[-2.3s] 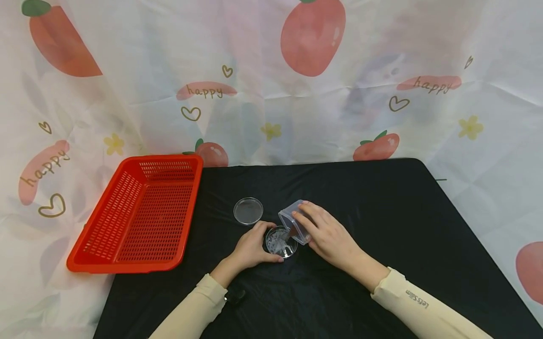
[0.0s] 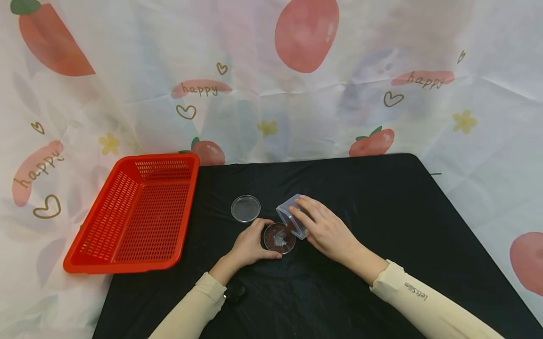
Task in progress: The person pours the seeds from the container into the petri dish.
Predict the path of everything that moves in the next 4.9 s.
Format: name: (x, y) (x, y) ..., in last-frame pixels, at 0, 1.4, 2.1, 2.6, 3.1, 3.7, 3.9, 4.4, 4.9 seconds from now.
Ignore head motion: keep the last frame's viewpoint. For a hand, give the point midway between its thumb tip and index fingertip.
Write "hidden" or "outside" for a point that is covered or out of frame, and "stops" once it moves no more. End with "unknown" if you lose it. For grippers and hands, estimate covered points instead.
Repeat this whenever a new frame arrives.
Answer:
clear square plastic seed container: (293, 217) hidden (292, 217) (291, 216) (292, 216) (316, 207) (325, 209) stops
left hand: (287, 238) (287, 239) (287, 239) (287, 239) (287, 239) (287, 239) (288, 239) (284, 230) (265, 209)

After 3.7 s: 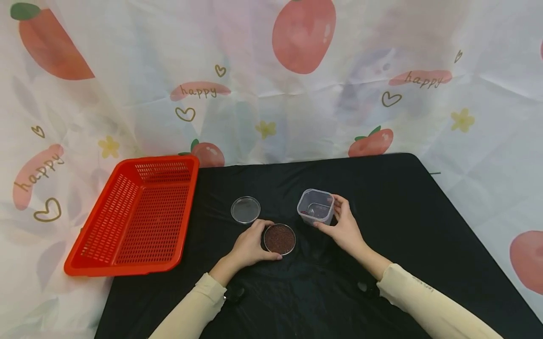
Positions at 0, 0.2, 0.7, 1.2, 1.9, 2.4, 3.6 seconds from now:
clear round petri dish lid: (245, 209) (245, 209) (245, 209) (247, 211) (252, 210) (269, 223) (279, 240)
left hand: (287, 240) (288, 240) (284, 230) (265, 210) (269, 211) (276, 229) (284, 249)
right hand: (332, 209) (340, 211) (351, 209) (305, 232) (298, 236) stops

